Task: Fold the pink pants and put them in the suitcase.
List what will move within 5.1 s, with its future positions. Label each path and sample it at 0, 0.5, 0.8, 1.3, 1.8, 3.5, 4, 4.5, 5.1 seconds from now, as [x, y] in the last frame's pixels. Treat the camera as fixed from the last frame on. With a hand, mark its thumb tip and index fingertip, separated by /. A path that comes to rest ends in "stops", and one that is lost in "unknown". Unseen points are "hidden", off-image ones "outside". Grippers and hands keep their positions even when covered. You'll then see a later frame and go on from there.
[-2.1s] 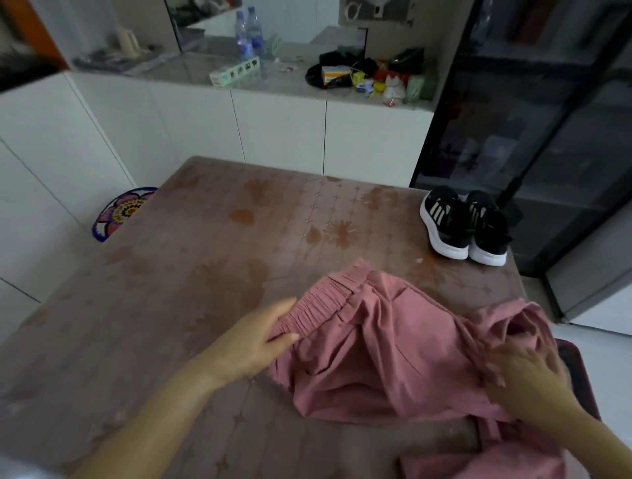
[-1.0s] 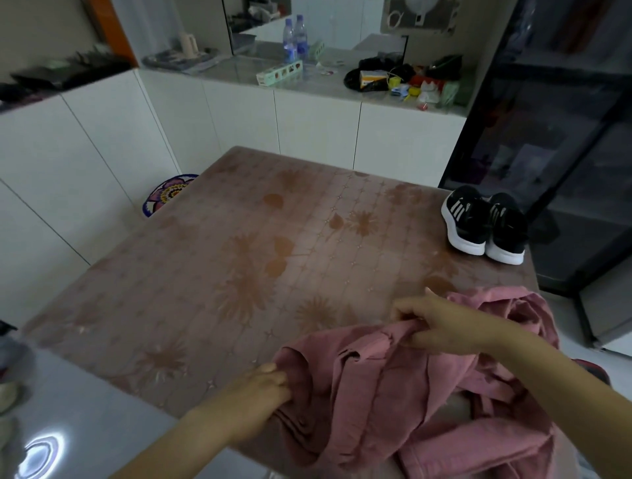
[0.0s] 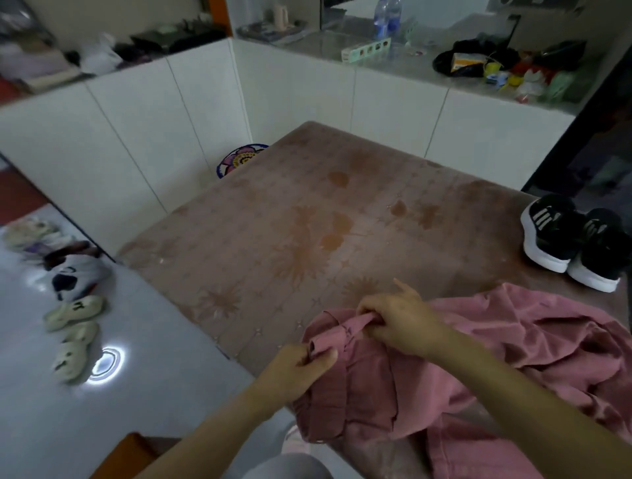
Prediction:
pink pants: [479, 336] [468, 353] [481, 361] [421, 303] [434, 289] hidden hidden hidden [398, 349]
left hand: [340, 351]/[328, 369] [302, 378]/[286, 374] [314, 354]/[309, 356] [274, 227]/[271, 233] [290, 180]/[285, 185] unknown
right hand: [361, 324]/[357, 319] [339, 348]/[339, 340] [334, 335]/[337, 316] [524, 392]/outside [608, 414]/[620, 425] unknown

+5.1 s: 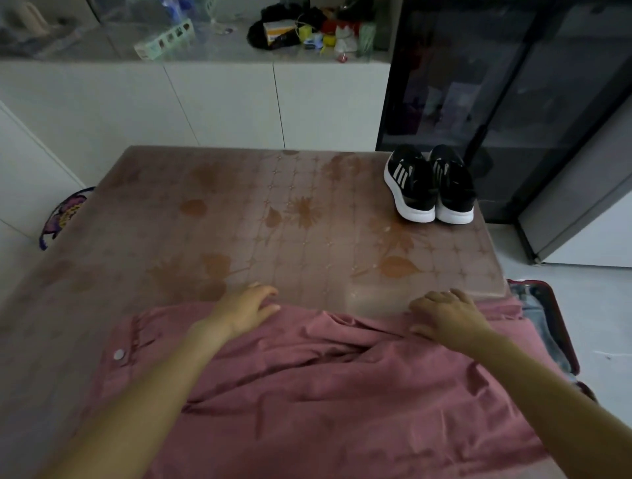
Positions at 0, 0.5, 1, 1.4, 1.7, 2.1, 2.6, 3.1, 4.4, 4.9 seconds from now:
pink pants: [331, 380] [332, 393] [331, 389] [334, 389] [358, 377] [352, 376] [336, 386] [326, 386] [334, 366] [335, 346]
left hand: [277, 304]/[274, 291] [283, 251]/[274, 255] [311, 314]/[308, 281] [411, 280]/[409, 250] [446, 256]/[439, 261] [420, 249]/[410, 255] [367, 235]/[360, 224] [254, 281]/[240, 276] outside/[208, 446] [138, 437]/[146, 416]
right hand: [409, 325]/[407, 305] [416, 269]/[420, 274] [457, 313]/[466, 276] [517, 300]/[516, 296] [530, 307]/[541, 297] [585, 296]/[591, 299] [586, 223]/[608, 216] [460, 307]/[459, 298] unknown

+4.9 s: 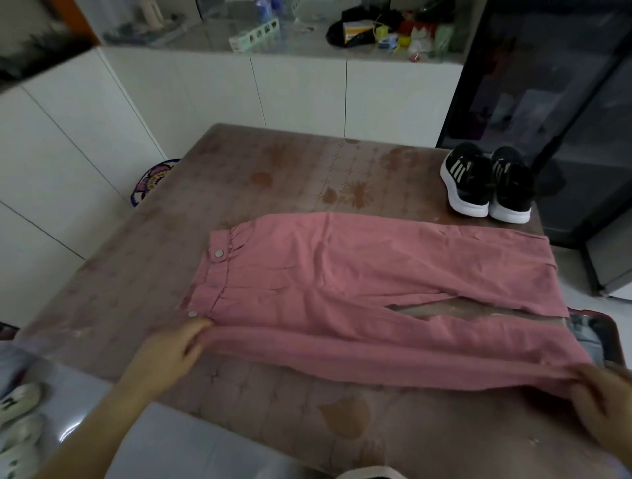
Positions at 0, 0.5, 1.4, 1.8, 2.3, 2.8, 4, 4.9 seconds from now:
pink pants: [370, 311] [367, 277] [360, 282] [361, 289] [348, 311] [347, 305] [397, 309] [411, 299]
left hand: [203, 341]/[211, 328] [227, 225]/[223, 230] [242, 219]/[239, 223] [257, 224]/[247, 227] [222, 248]/[214, 251] [327, 250]/[326, 238] [446, 244]/[438, 244] [473, 243]/[471, 226]
right hand: [552, 377]/[543, 369] [537, 247]/[538, 244] [416, 231]/[426, 236] [405, 224]/[414, 225] [370, 235]/[384, 247] [472, 324]/[472, 291] [577, 260]/[584, 262] [604, 288]/[596, 292]

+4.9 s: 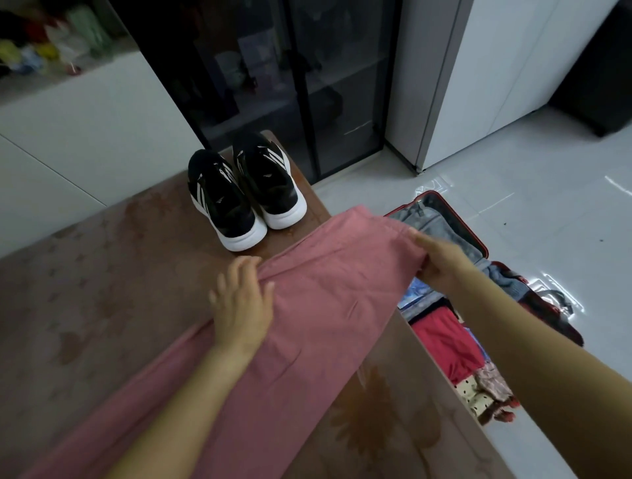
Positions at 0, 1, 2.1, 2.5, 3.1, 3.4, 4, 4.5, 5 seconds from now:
pink pants: [267, 375] [218, 446] outside outside outside outside outside outside outside
left hand: [270, 283]/[257, 262] [238, 325]/[237, 334] [413, 445]/[376, 372] [302, 370]/[335, 381] [225, 434]/[201, 399] [265, 447]/[253, 391] outside/[241, 456] [316, 473]/[300, 420] outside
right hand: [404, 233]/[403, 237] [299, 429]/[295, 410] [470, 375]/[482, 380] outside/[362, 473] outside outside [337, 437]/[356, 450] [371, 443]/[396, 468] outside

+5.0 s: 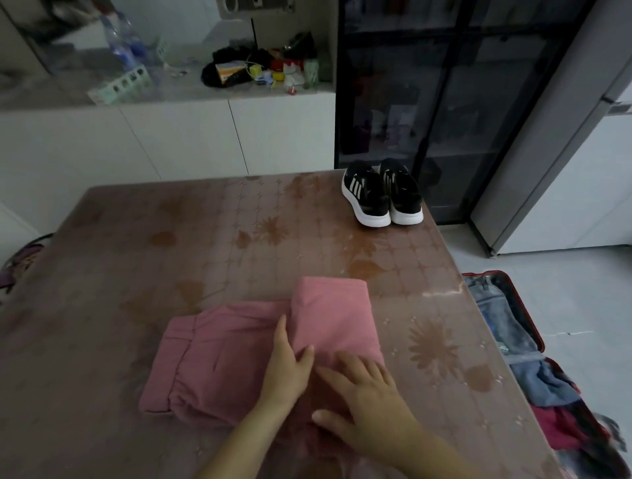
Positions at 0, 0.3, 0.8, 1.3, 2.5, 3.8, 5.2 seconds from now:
pink pants: [267, 356] [265, 363] [270, 364] [285, 367] [280, 369] [210, 368] [223, 378]
left hand: [311, 347]/[283, 316] [326, 337]/[318, 302] [332, 329]/[323, 302] [358, 289]/[357, 290] [284, 429]/[282, 422] [218, 335]/[213, 324] [222, 359]/[214, 319]
right hand: [314, 404]/[317, 373] [312, 454]/[313, 401] [369, 416]/[370, 404] [379, 422]/[383, 429] [368, 374]/[377, 352] [201, 402]/[195, 361] [243, 323]/[250, 301]

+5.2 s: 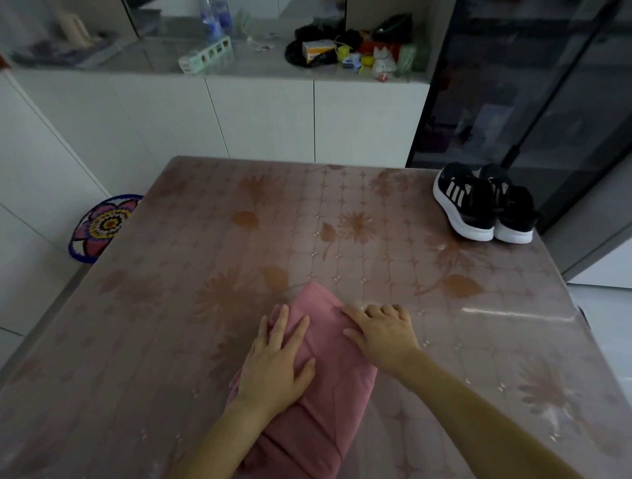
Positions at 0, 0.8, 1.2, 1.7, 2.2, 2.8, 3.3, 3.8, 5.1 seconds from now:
pink pants: [316, 380] [333, 417] [327, 424] [345, 453] outside outside outside outside outside
left hand: [315, 360]/[306, 315] [319, 420]/[301, 371] [307, 410]/[275, 359] [308, 434]/[288, 418] outside outside outside outside outside
right hand: [345, 327]/[342, 301] [367, 403]/[373, 358] [360, 410]/[378, 351] [386, 410]/[404, 394] outside outside outside outside outside

